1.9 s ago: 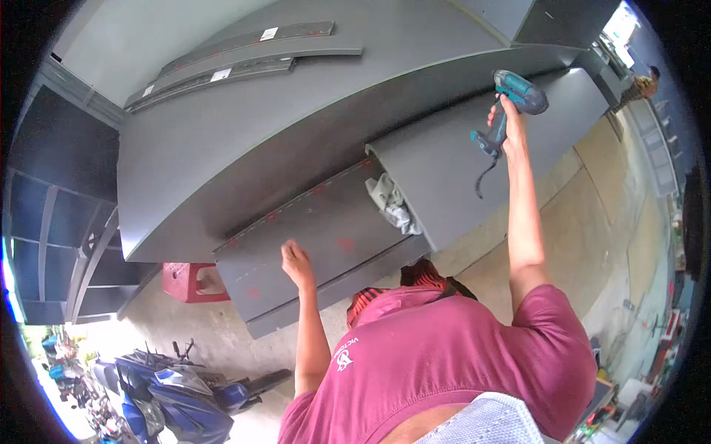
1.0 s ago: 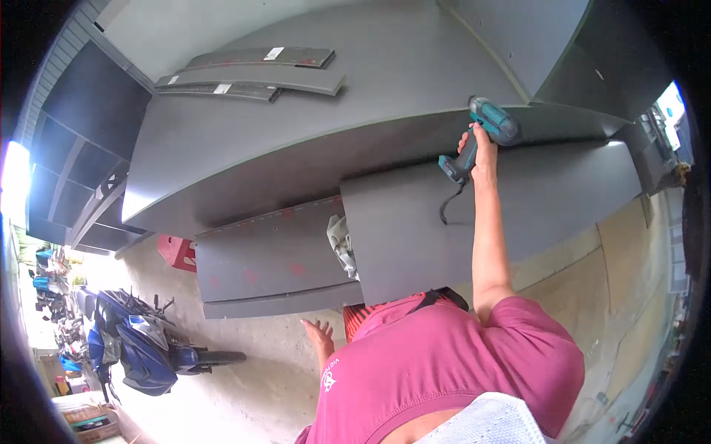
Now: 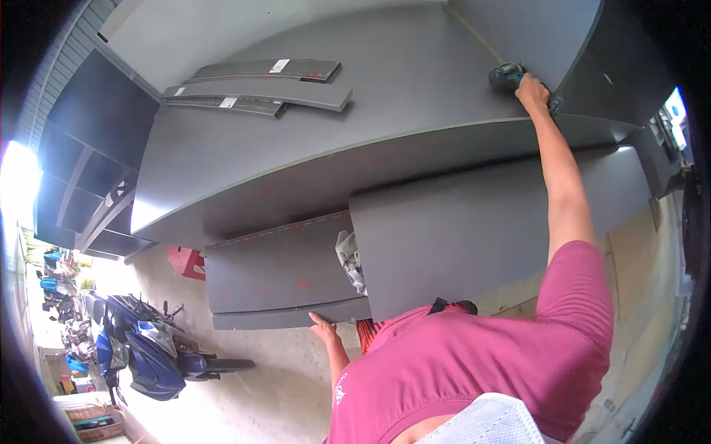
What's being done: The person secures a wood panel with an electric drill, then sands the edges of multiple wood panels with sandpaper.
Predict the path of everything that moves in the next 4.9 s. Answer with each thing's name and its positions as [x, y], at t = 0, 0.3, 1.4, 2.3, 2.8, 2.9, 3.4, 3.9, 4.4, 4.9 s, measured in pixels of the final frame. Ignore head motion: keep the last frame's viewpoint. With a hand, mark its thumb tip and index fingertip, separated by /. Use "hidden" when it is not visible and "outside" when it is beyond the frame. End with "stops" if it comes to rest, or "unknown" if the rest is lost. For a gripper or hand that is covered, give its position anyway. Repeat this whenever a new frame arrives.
teal cordless drill: [514, 81] [511, 79] [431, 67] [431, 67] [431, 67] [431, 67] [431, 67] [431, 67] [431, 67] hidden
left hand: [310, 311]/[316, 313] [313, 312]/[317, 314] [354, 267]/[355, 253] [498, 351]/[495, 349] [535, 371]/[522, 370] [508, 352]/[496, 353] [508, 384]/[513, 366] unknown
right hand: [522, 88]/[529, 80] [516, 87]/[524, 77] [437, 111]/[439, 91] outside [529, 432]/[529, 427] [529, 412]/[525, 410] [482, 401]/[502, 399] unknown

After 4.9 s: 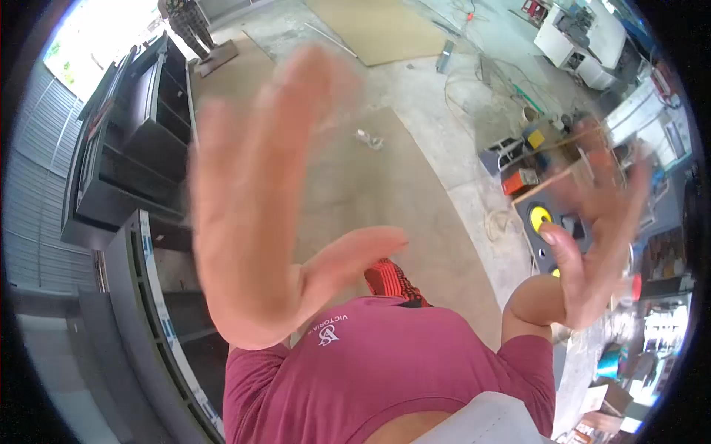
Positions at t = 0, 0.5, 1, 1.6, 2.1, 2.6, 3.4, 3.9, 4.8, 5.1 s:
left hand: [408, 239]/[364, 132] outside outside outside outside outside outside outside outside outside
right hand: [592, 202]/[606, 140] outside outside outside outside outside outside outside outside outside

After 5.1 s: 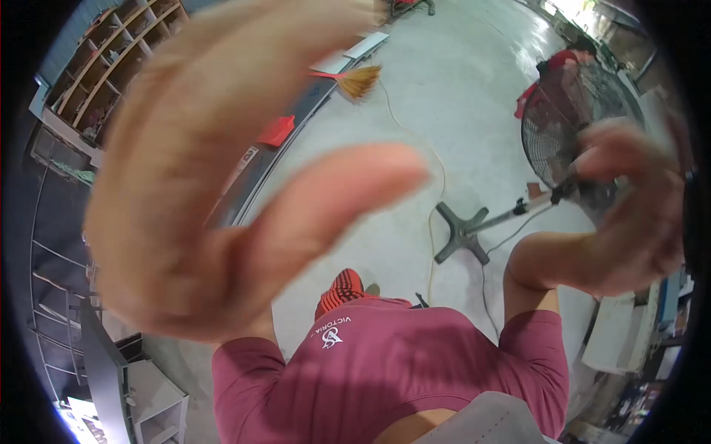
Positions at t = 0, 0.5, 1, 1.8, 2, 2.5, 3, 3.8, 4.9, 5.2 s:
left hand: [296, 116]/[307, 2] outside outside outside outside outside outside outside outside outside
right hand: [631, 168]/[588, 129] outside outside outside outside outside outside outside outside outside

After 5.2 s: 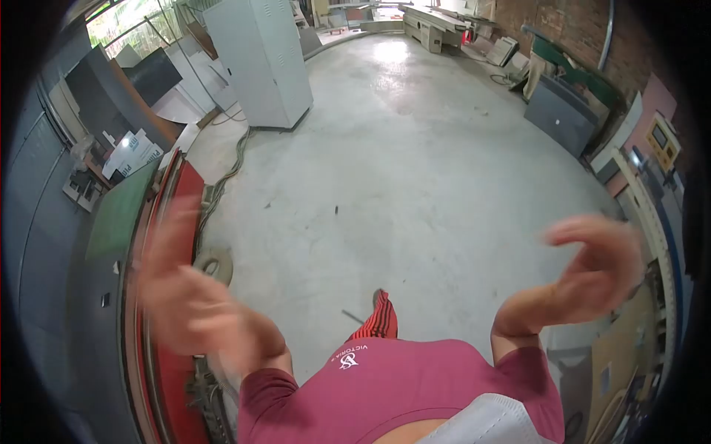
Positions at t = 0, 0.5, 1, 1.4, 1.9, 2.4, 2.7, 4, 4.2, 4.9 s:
left hand: [280, 358]/[216, 275] [399, 35]/[371, 7] [445, 18]/[442, 7] [432, 13]/[429, 2] [430, 3]/outside outside outside [440, 0]/outside outside [445, 12]/[445, 12]
right hand: [562, 298]/[563, 248] [533, 47]/[534, 37] [478, 20]/[478, 16] [456, 14]/[457, 13] [463, 7]/[466, 5] outside [438, 1]/[437, 0] [444, 1]/outside outside [464, 16]/[466, 16]

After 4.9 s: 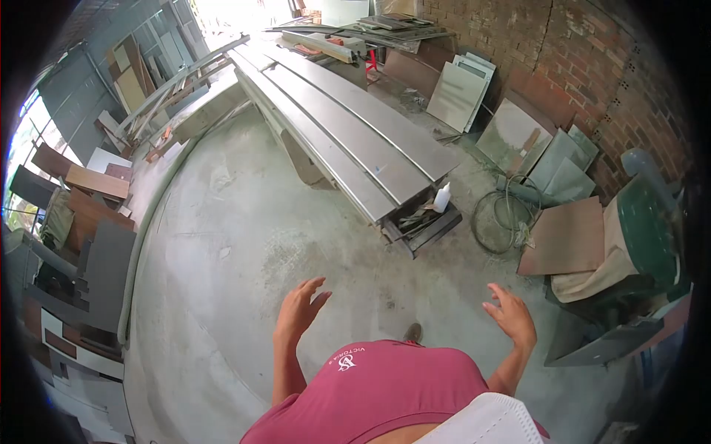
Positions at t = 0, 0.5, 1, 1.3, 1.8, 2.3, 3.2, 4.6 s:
left hand: [326, 294]/[321, 278] [449, 153]/[395, 116] [435, 101]/[411, 100] [441, 62]/[402, 50] [462, 58]/[439, 52] [462, 41]/[440, 39] [373, 23]/[371, 23] [271, 62]/[272, 66]
right hand: [487, 306]/[494, 286] [630, 194]/[633, 185] [517, 121]/[510, 100] [539, 65]/[546, 56] [500, 70]/[495, 61] [482, 68]/[473, 64] [425, 49]/[422, 48] [389, 23]/[389, 23]

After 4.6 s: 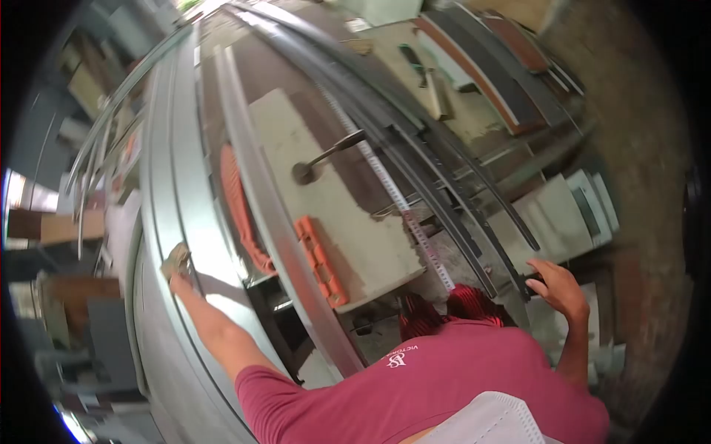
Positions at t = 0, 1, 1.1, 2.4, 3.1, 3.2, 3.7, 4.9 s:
tan piece of sandpaper: [176, 262] [579, 182] [579, 187] [525, 82] [526, 117] [506, 87] [485, 72] [491, 25]
narrow dark gray wood panel: [481, 64] [481, 64] [481, 64] [481, 64] [484, 81] [486, 89] [481, 103] [493, 108]
left hand: [171, 265]/[177, 268] [577, 195]/[575, 195] [580, 207]/[577, 206] [540, 116]/[519, 97] [537, 143]/[518, 120] [539, 152]/[519, 128] [524, 153]/[505, 169] [547, 156]/[546, 132]
right hand: [532, 285]/[533, 263] [591, 200]/[581, 184] [589, 208]/[575, 204] [543, 100]/[538, 87] [543, 116]/[540, 117] [527, 90]/[520, 89] [502, 68]/[495, 69] [510, 21]/[500, 16]

